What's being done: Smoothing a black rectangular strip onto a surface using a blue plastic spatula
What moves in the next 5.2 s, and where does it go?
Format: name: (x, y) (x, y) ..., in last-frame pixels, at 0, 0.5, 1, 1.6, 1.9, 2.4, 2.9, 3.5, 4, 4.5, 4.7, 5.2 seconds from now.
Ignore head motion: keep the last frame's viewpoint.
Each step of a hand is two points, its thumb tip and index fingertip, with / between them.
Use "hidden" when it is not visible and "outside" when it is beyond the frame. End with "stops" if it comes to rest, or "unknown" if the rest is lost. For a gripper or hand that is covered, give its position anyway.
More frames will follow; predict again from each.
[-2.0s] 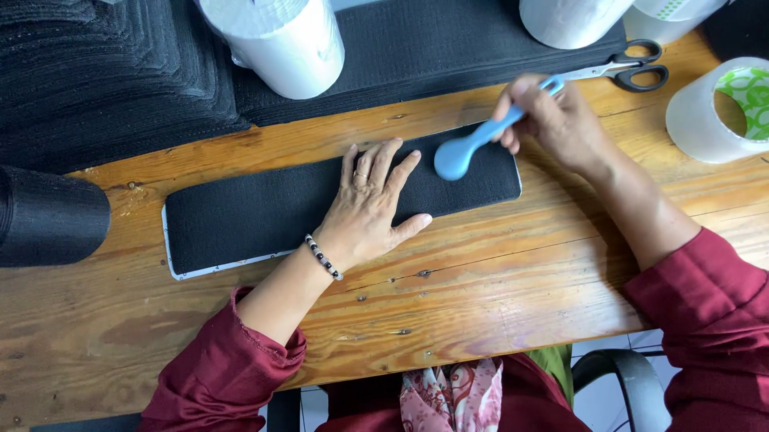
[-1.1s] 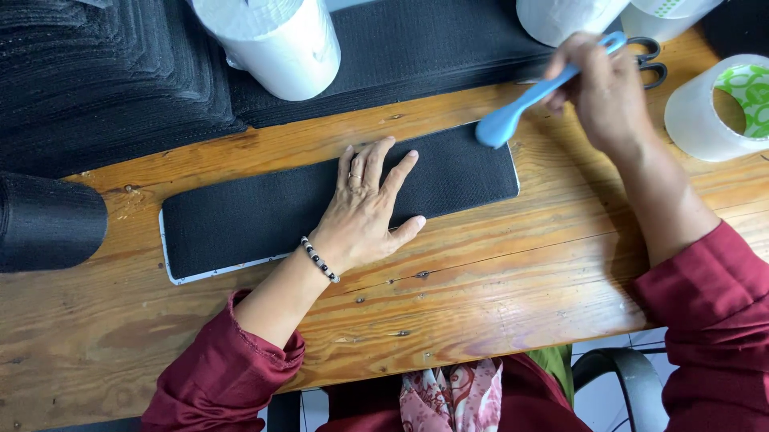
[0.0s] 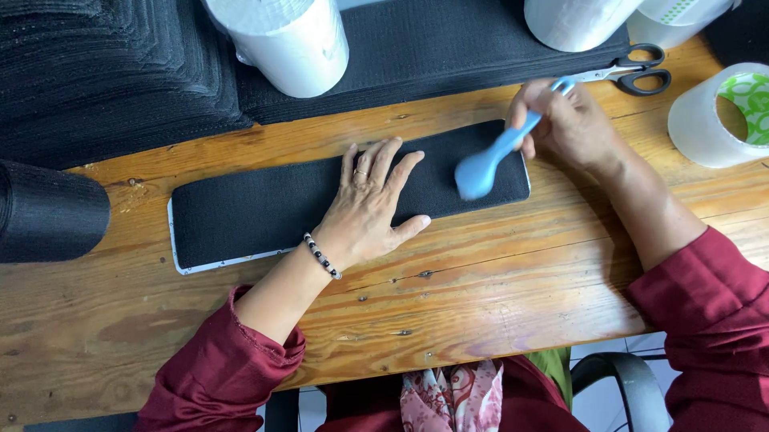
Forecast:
blue plastic brush (spatula): (509, 140) (500, 125) (502, 111) (492, 142) (500, 111) (500, 113) (486, 149) (487, 133) (493, 106) stops
black rectangular strip on white backing: (350, 196) (353, 195) (366, 192) (380, 191) (382, 191) (392, 188) (402, 185) (412, 182) (420, 180) (429, 177) (433, 176) (436, 177)
right hand: (527, 97)/(514, 127) (528, 83)/(508, 111) (533, 76)/(511, 99) (515, 99)/(497, 131) (532, 75)/(507, 101) (530, 75)/(513, 101) (506, 110)/(492, 139) (513, 93)/(496, 120) (523, 76)/(507, 95) (516, 79)/(498, 96) (529, 66)/(509, 91) (525, 72)/(508, 94)

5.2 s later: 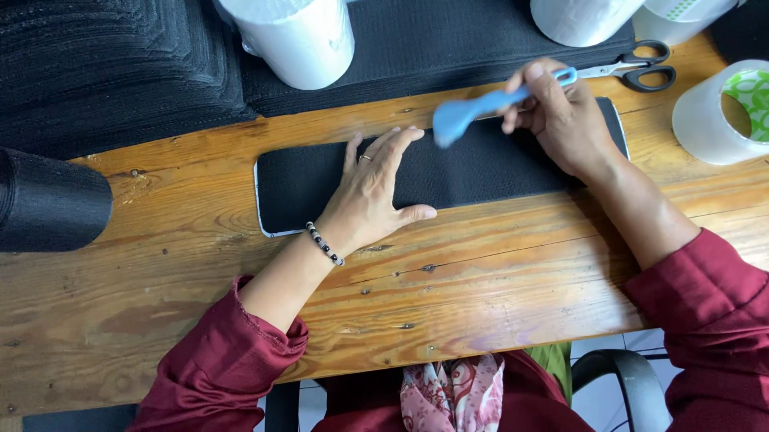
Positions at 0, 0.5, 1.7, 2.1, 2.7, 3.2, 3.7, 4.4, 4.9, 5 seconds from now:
blue plastic brush (spatula): (499, 101) (495, 101) (467, 114) (516, 93) (470, 118) (465, 139) (462, 121) (515, 94) (503, 93) (504, 91)
black rectangular strip on white backing: (441, 172) (446, 168) (457, 162) stops
left hand: (434, 215)/(417, 136) (441, 211)/(419, 130) (389, 215)/(377, 143) (390, 215)/(378, 144) (390, 215)/(380, 143) (391, 215)/(380, 145) (390, 213)/(380, 144) (392, 216)/(379, 142) stops
right hand: (532, 67)/(514, 89) (529, 67)/(505, 89) (495, 97)/(475, 105) (548, 59)/(528, 79) (490, 89)/(472, 110) (486, 106)/(464, 133) (486, 101)/(463, 114) (547, 50)/(521, 74) (536, 57)/(508, 74) (540, 55)/(512, 73)

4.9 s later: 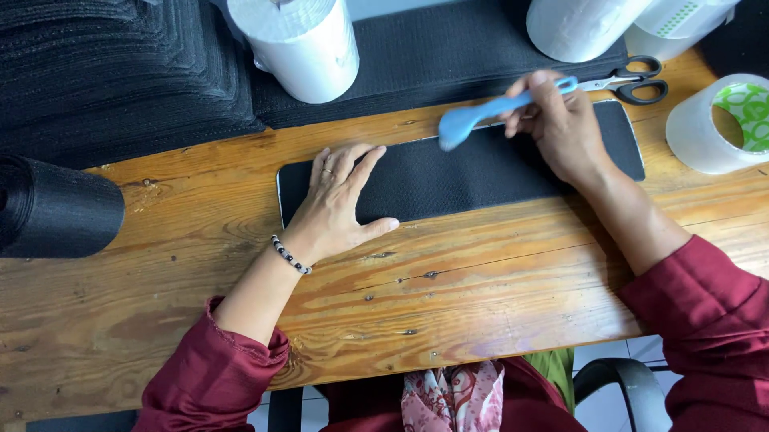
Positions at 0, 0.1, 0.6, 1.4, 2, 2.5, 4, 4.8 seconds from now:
blue plastic brush (spatula): (502, 107) (503, 105) (505, 115) (483, 116) (459, 179) (464, 147) (429, 151) (424, 143)
black rectangular strip on white backing: (460, 173) (460, 173) (460, 173) (465, 173) (477, 176) (481, 178) stops
left hand: (393, 224)/(383, 148) (394, 224)/(382, 148) (394, 224)/(381, 151) (399, 226)/(386, 143) (417, 230)/(394, 140) (420, 232)/(396, 142) (350, 235)/(333, 157) (350, 237)/(333, 162)
right hand: (533, 73)/(507, 89) (538, 71)/(511, 87) (537, 78)/(518, 100) (512, 91)/(487, 104) (471, 139)/(460, 163) (488, 111)/(468, 132) (450, 114)/(434, 137) (448, 115)/(427, 130)

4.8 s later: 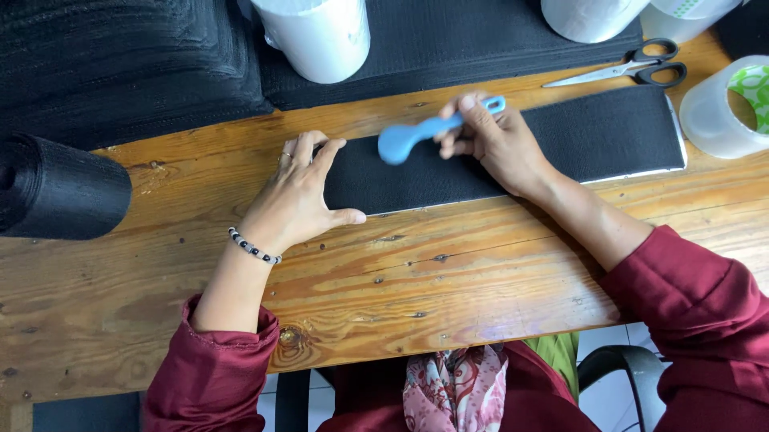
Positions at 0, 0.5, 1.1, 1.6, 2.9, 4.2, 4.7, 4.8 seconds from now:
blue plastic brush (spatula): (436, 126) (427, 154) (431, 138) (434, 122) (378, 160) (624, 83) (625, 89) (638, 83)
black rectangular strip on white backing: (497, 157) (497, 154) (500, 154) (498, 156) (499, 161) (410, 166) (418, 160) (417, 159)
left hand: (359, 222)/(343, 146) (364, 219)/(339, 143) (364, 221)/(327, 140) (334, 184)/(313, 142) (325, 174)/(327, 141) (238, 168)/(247, 143) (254, 155)/(250, 122) (281, 170)/(274, 128)
right hand: (461, 97)/(439, 114) (445, 117)/(430, 139) (455, 105)/(434, 122) (457, 104)/(439, 113) (393, 138)/(379, 149) (702, 10)/(636, 76) (653, 42)/(618, 67) (649, 53)/(617, 78)

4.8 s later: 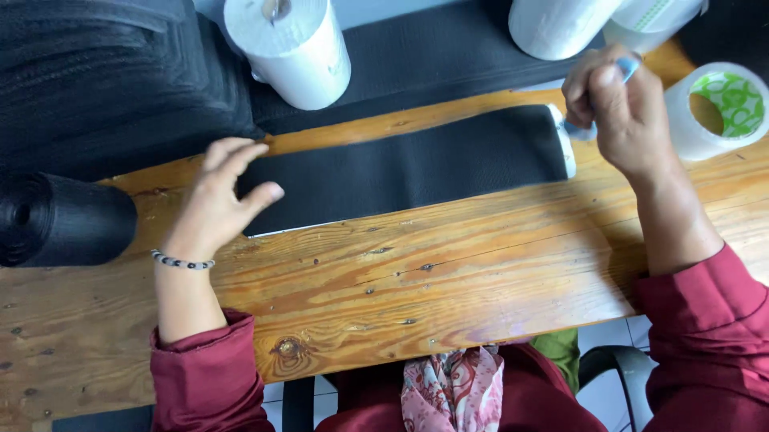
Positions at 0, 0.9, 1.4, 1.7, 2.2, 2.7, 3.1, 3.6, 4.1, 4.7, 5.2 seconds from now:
blue plastic brush (spatula): (597, 98) (589, 119) (572, 127) (566, 126) (579, 130) (533, 121) (578, 136) (583, 97) (547, 94) (541, 130) (546, 132)
black rectangular strip on white backing: (402, 170) (399, 166) (375, 178) (375, 181) (376, 181) (374, 182) (373, 184) (362, 181) (352, 180) stops
left hand: (274, 188)/(265, 149) (279, 214)/(275, 149) (355, 221)/(344, 152) (417, 211)/(417, 151) (411, 213)/(418, 153) (410, 214)/(419, 154) (416, 218)/(417, 158) (424, 206)/(427, 158) (416, 204)/(425, 149) (431, 202)/(435, 156) (427, 204)/(436, 156)
right hand: (603, 73)/(580, 93) (516, 163)/(505, 106) (495, 171)/(495, 116) (492, 171)/(488, 112) (509, 162)/(508, 102) (516, 158)/(512, 102) (512, 167)/(511, 116) (562, 83)/(552, 88) (576, 62)/(550, 87) (554, 87)/(536, 119) (558, 90)/(540, 125)

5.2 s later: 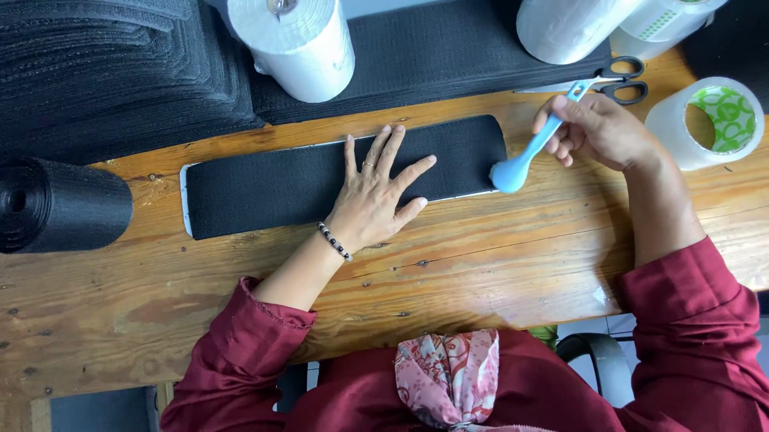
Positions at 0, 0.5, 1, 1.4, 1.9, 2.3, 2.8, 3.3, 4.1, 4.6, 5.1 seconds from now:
blue plastic brush (spatula): (541, 138) (539, 131) (549, 137) (518, 122) (539, 99) (534, 104) (536, 135) (551, 112) (515, 159) (509, 156) (539, 92)
left hand: (422, 203)/(434, 157) (422, 203)/(434, 158) (423, 201)/(433, 159) (424, 200)/(433, 159) (426, 202)/(436, 158) (427, 201)/(424, 153) stops
right hand: (556, 99)/(536, 131) (565, 92)/(539, 119) (561, 98)/(547, 118) (535, 99)/(520, 106) (563, 78)/(549, 85) (558, 81)/(542, 92) (552, 99)/(537, 124) (580, 77)/(558, 101) (524, 123)/(515, 146) (522, 120)/(506, 140) (573, 65)/(548, 80)

